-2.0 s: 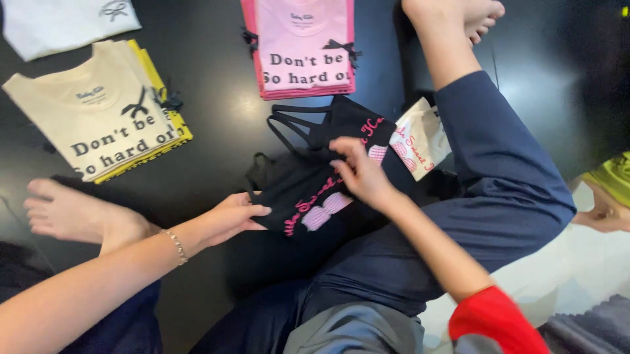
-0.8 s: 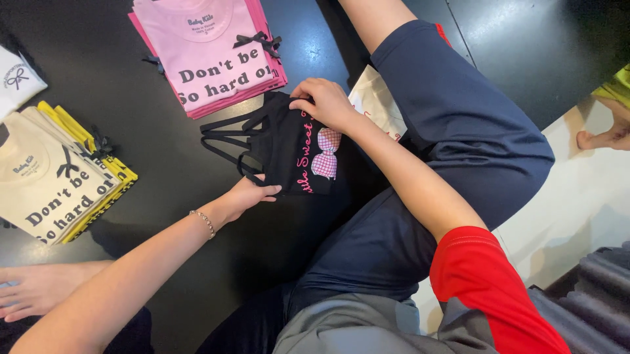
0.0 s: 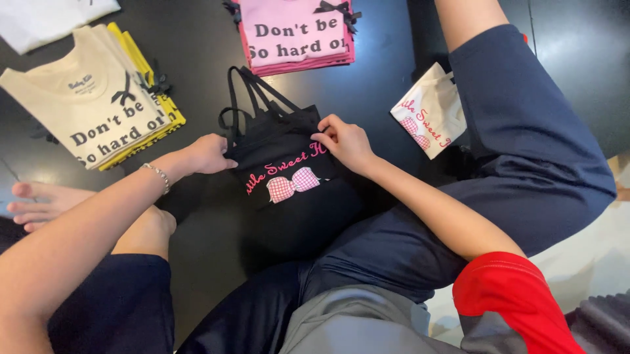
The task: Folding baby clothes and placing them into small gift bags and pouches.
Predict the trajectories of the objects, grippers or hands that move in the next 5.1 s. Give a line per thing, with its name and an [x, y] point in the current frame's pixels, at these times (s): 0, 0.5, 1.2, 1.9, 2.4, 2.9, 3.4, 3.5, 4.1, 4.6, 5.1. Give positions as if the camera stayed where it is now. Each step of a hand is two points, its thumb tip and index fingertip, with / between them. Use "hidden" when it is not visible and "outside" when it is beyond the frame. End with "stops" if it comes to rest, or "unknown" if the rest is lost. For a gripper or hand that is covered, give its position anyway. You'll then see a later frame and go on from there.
black camisole with pink bow print: [283, 162] [267, 163] [256, 162] [208, 169] stops
stack of folded black camisoles: [297, 116] [284, 118] hidden hidden hidden hidden hidden hidden hidden hidden hidden
white camisole with pink bow print: [430, 113] [430, 113] [430, 113] [430, 113] [430, 113] [424, 108] [399, 104] [395, 109] [335, 133] [265, 166] [269, 168]
left hand: [234, 165]/[228, 153] [240, 167]/[232, 152] [260, 119]/[254, 119] [255, 157]/[259, 145] [275, 205]/[288, 171] [277, 202]/[293, 170] [276, 200]/[292, 168] [276, 199]/[292, 167] [280, 108]/[305, 130] [251, 160]/[252, 149] [245, 167]/[245, 158]
right hand: [316, 137]/[323, 129] [305, 142]/[319, 140] [272, 206]/[249, 188] [258, 110]/[280, 111] [262, 92]/[267, 88] [440, 113]/[451, 129] [388, 109]/[429, 116] [384, 108]/[418, 116] [341, 137]/[349, 124] [278, 148]/[288, 144] [284, 149]/[295, 158]

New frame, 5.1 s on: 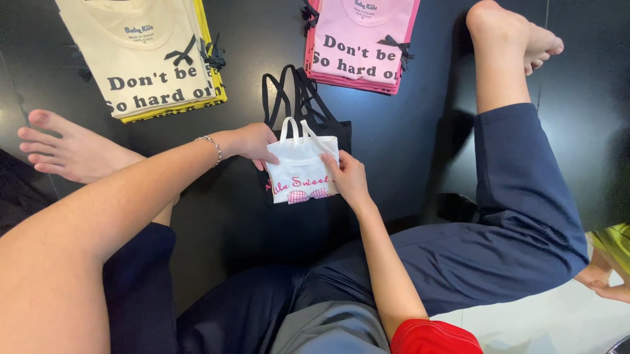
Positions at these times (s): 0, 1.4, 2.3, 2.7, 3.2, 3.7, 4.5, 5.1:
black camisole with pink bow print: [340, 136] [340, 136] [340, 136] [303, 141] [380, 135] [290, 283] stops
white camisole with pink bow print: [302, 169] [296, 170] [296, 170] [318, 163] [408, 148] [380, 199] stops
black camisole with strawberry print: hidden hidden outside outside outside hidden [273, 127] [299, 130]
left hand: [276, 162]/[276, 152] [286, 203]/[300, 139] outside outside/[5, 213] outside outside [161, 81]/[168, 77] [216, 82]/[223, 77]
right hand: [321, 155]/[326, 166] [287, 158]/[319, 130] [334, 147]/[370, 128] [346, 146]/[360, 145] [425, 134]/[457, 123] [231, 184]/[230, 102] [385, 165]/[398, 141] [422, 147]/[412, 143]

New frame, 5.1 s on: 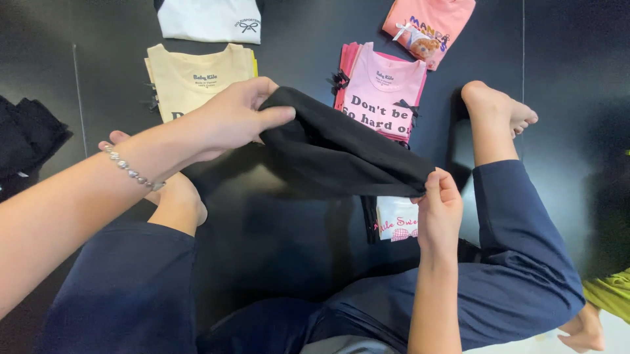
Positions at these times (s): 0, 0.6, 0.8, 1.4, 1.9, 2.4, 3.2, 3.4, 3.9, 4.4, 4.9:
black camisole with strawberry print: [340, 152] [331, 145] [329, 129] [355, 182] [324, 160] [289, 186] [304, 191] [299, 197] [306, 201] [308, 201] [312, 196]
left hand: [285, 111]/[286, 110] [245, 97]/[271, 93] [213, 77]/[226, 65] [236, 137]/[281, 142] [239, 150]/[264, 148] [213, 195]/[209, 194] [240, 211]/[241, 207] [254, 217]/[265, 206] [276, 232]/[280, 223] [280, 243]/[271, 224] [270, 215]/[281, 200]
right hand: [432, 174]/[424, 172] [415, 183]/[412, 178] [431, 188]/[440, 183] [506, 198]/[499, 189] [408, 243]/[396, 240] [326, 244]/[321, 244] [258, 153]/[264, 159] [287, 157]/[291, 159] [305, 169]/[312, 168] [319, 172]/[325, 173] [347, 205]/[356, 207]

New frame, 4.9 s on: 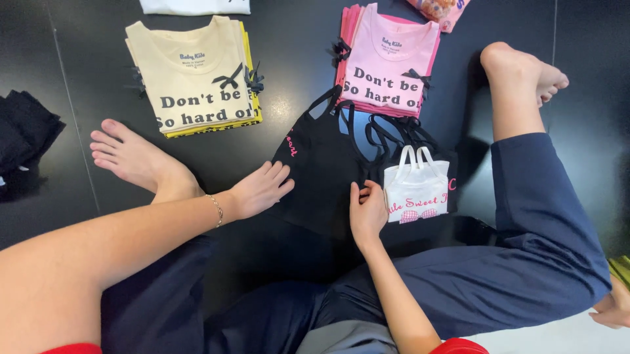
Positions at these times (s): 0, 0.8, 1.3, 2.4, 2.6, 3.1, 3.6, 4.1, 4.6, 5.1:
black camisole with strawberry print: [317, 175] [303, 167] [307, 166] [297, 196] [294, 219] [296, 191] [297, 186] [295, 182] stops
left hand: [274, 194]/[285, 179] [266, 194]/[277, 184] [262, 193]/[278, 183] [257, 242]/[259, 237] [259, 249]/[261, 244] [267, 174]/[264, 177] [268, 173]/[268, 165] [271, 162]/[273, 151] [272, 205]/[302, 192] [256, 209]/[289, 193]
right hand: [355, 184]/[365, 186] [310, 157]/[315, 162] [290, 204]/[290, 202] [306, 251]/[308, 250] [315, 260]/[312, 255] [323, 172]/[316, 167] [320, 170]/[321, 152] [323, 165]/[344, 142] [295, 204]/[308, 176] [306, 193]/[330, 179]

